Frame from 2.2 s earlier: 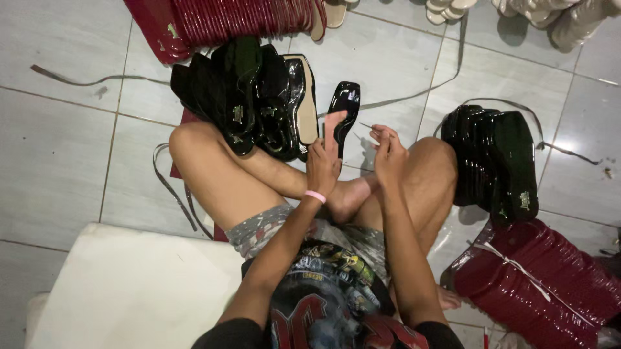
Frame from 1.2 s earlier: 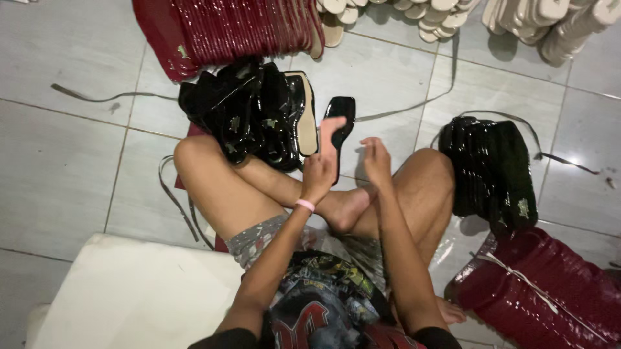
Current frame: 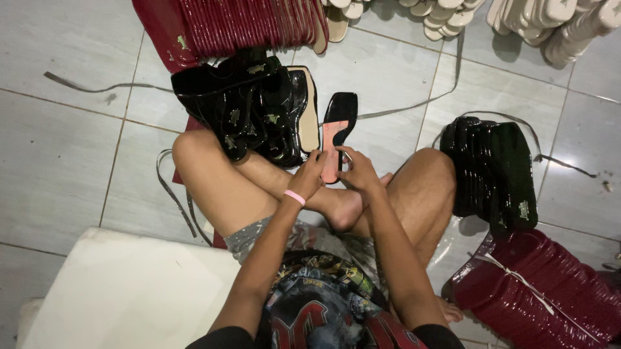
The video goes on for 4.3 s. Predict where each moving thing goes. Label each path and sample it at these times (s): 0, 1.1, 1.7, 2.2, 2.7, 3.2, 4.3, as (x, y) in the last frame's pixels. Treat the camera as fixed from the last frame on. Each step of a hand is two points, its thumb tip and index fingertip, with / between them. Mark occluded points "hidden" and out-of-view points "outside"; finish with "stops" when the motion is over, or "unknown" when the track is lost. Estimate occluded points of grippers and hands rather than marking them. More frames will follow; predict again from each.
orange pattern template: (331, 148) (331, 146) (332, 145) (333, 145) (331, 135) (206, 113) (408, 115)
thin silver marking pen: (347, 158) (370, 133) (352, 133) (378, 141) (406, 149) hidden hidden
stack of glossy black insoles: (479, 172) (479, 172) (479, 172) (479, 172) (479, 172) (479, 172) (425, 136)
glossy black insole: (513, 175) (513, 175) (513, 175) (513, 175) (513, 175) (513, 175) (439, 131)
left hand: (321, 184)/(327, 153) (324, 172)/(328, 152) (326, 175)/(333, 134) (326, 171)/(333, 135) (345, 159)/(331, 142) (236, 149)/(242, 153) (446, 143)/(410, 92)
right hand: (336, 176)/(338, 148) (368, 134)/(362, 134) (354, 133)/(351, 128) (367, 156)/(357, 142) (424, 159)/(415, 151) (596, 263)/(588, 256) (443, 141)/(414, 143)

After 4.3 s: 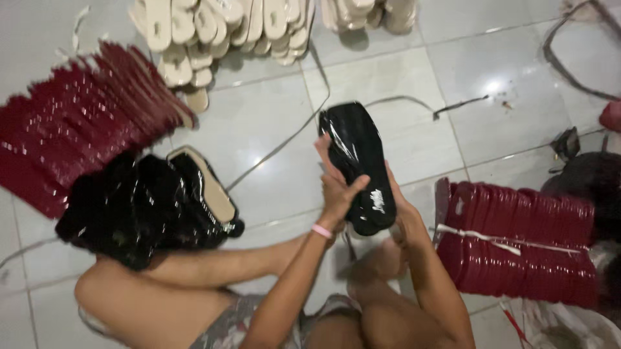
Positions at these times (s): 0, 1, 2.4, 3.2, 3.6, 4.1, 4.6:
orange pattern template: (327, 158) (291, 182) (336, 99) (334, 164) (337, 179) (342, 185) (343, 187)
stack of glossy black insoles: (357, 170) (328, 184) (331, 176) (323, 171) stops
glossy black insole: (361, 165) (331, 181) (335, 173) (331, 169) stops
left hand: (370, 175)/(323, 136) (304, 187)/(311, 184) (339, 111)/(340, 124) (351, 186)/(335, 169) (332, 235)/(337, 188) (337, 237)/(341, 194) (339, 237)/(347, 196)
right hand: (387, 163)/(362, 172) (346, 203)/(353, 179) (344, 272)/(332, 241) (365, 203)/(375, 188) (354, 217)/(354, 192) (351, 235)/(353, 198) (349, 236)/(352, 199)

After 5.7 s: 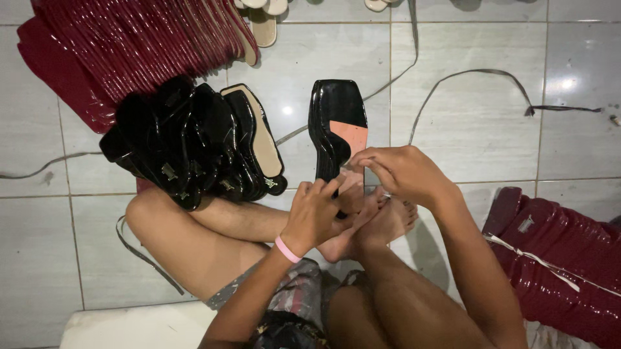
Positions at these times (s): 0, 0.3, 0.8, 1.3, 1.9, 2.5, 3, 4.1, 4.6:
orange pattern template: (354, 155) (353, 152) (354, 151) (354, 166) (349, 152) (339, 146) (325, 148) (345, 163) (346, 161)
thin silver marking pen: (357, 163) (355, 162) (357, 160) (366, 171) (376, 184) (382, 185) hidden hidden hidden
glossy black insole: (343, 143) (343, 143) (343, 143) (343, 143) (343, 143) (344, 153) (403, 122) (392, 121) (392, 121)
left hand: (352, 221)/(350, 196) (352, 221)/(347, 197) (351, 221)/(336, 211) (361, 219)/(343, 204) (354, 189)/(333, 161) (331, 175)/(328, 168) (322, 176)/(325, 175) (336, 220)/(346, 179) (338, 220)/(348, 182)
right hand: (366, 163)/(357, 161) (361, 163)/(351, 164) (359, 161)/(353, 160) (358, 134)/(343, 125) (360, 179)/(366, 167) (363, 182)/(367, 174) (407, 162)/(408, 155) (350, 217)/(356, 176) (351, 216)/(357, 175)

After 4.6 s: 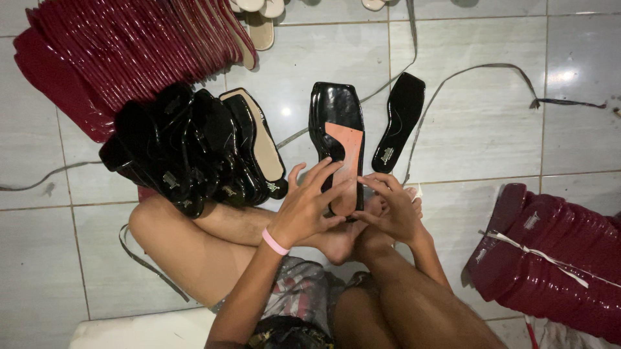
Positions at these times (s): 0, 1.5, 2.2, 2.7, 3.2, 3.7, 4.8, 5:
orange pattern template: (347, 163) (348, 156) (371, 134) (335, 166) (347, 177) (347, 169) (353, 158) (354, 158)
thin silver marking pen: hidden (358, 137) (467, 158) hidden hidden hidden hidden hidden
glossy black insole: (341, 145) (341, 145) (408, 135) (412, 131) stops
left hand: (341, 223)/(351, 185) (358, 194)/(336, 169) (374, 170)/(370, 163) (356, 226)/(329, 165) (343, 232)/(348, 187) (346, 226)/(352, 185) (348, 220)/(359, 178) (350, 220)/(361, 179)
right hand: (354, 218)/(359, 177) (380, 141)/(360, 132) (499, 162)/(477, 159) (363, 217)/(363, 176) (365, 222)/(361, 180) (357, 225)/(362, 180) (357, 218)/(364, 175) (356, 219)/(365, 175)

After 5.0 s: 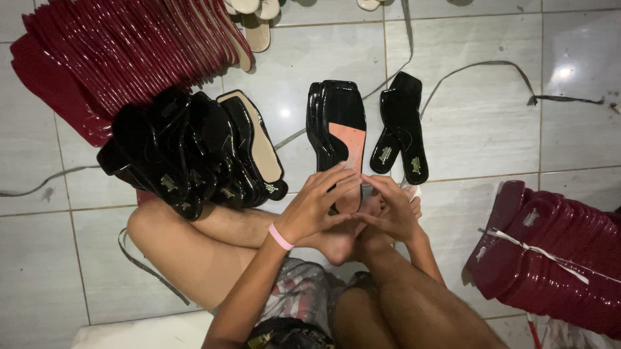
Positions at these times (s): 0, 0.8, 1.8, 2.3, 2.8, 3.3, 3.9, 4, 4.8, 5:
thin silver marking pen: hidden hidden (354, 143) (422, 149) (447, 173) hidden hidden hidden hidden (398, 148)
glossy black insole: (343, 143) (343, 143) (343, 143) (348, 140) (407, 191) (400, 189) stops
left hand: (349, 220)/(358, 179) (350, 218)/(358, 186) (347, 221)/(343, 208) (344, 181)/(324, 167) (351, 188)/(335, 177) (339, 217)/(345, 176) (345, 212)/(348, 174) stops
right hand: (355, 219)/(362, 175) (397, 175)/(392, 163) (367, 152)/(347, 137) (449, 149)/(432, 145) (472, 169)/(456, 173) (354, 209)/(353, 164) (355, 208)/(356, 164) (355, 208)/(355, 164) (364, 197)/(362, 161) (402, 153)/(388, 150)

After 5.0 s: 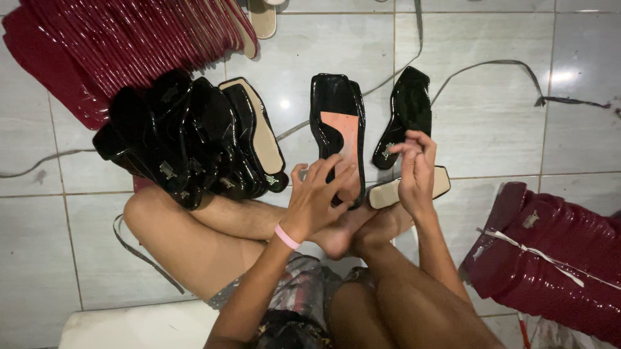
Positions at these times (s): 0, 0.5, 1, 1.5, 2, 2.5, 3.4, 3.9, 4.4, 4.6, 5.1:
orange pattern template: (347, 150) (344, 140) (345, 147) (368, 128) (323, 141) (303, 139) (315, 133) (342, 161) (350, 164) stops
thin silver marking pen: (405, 144) (348, 154) (354, 121) (463, 150) hidden hidden hidden (435, 198) (466, 152) (417, 165) (405, 180)
glossy black insole: (406, 189) (406, 189) (406, 189) (406, 189) (406, 189) (406, 189) (409, 188) (413, 186) (438, 135) (416, 122) (416, 122)
glossy black insole: (335, 136) (335, 136) (335, 136) (373, 142) (360, 142) (346, 144) (416, 118) (416, 118) (416, 118) hidden hidden
left hand: (348, 207)/(353, 167) (347, 207)/(353, 171) (360, 186)/(341, 165) (372, 165)/(355, 147) (333, 171)/(313, 155) (318, 166)/(301, 155) (333, 162)/(308, 143) (353, 226)/(333, 171) (347, 215)/(341, 175) (347, 214)/(339, 166) (344, 216)/(354, 168)
right hand: (408, 150)/(394, 146) (355, 153)/(345, 149) (369, 124)/(352, 120) (488, 150)/(468, 146) (382, 173)/(393, 137) (346, 185)/(372, 176) (416, 167)/(450, 152) (413, 191)/(437, 193) (454, 146)/(489, 136) (406, 164)/(438, 140) (357, 209)/(361, 169)

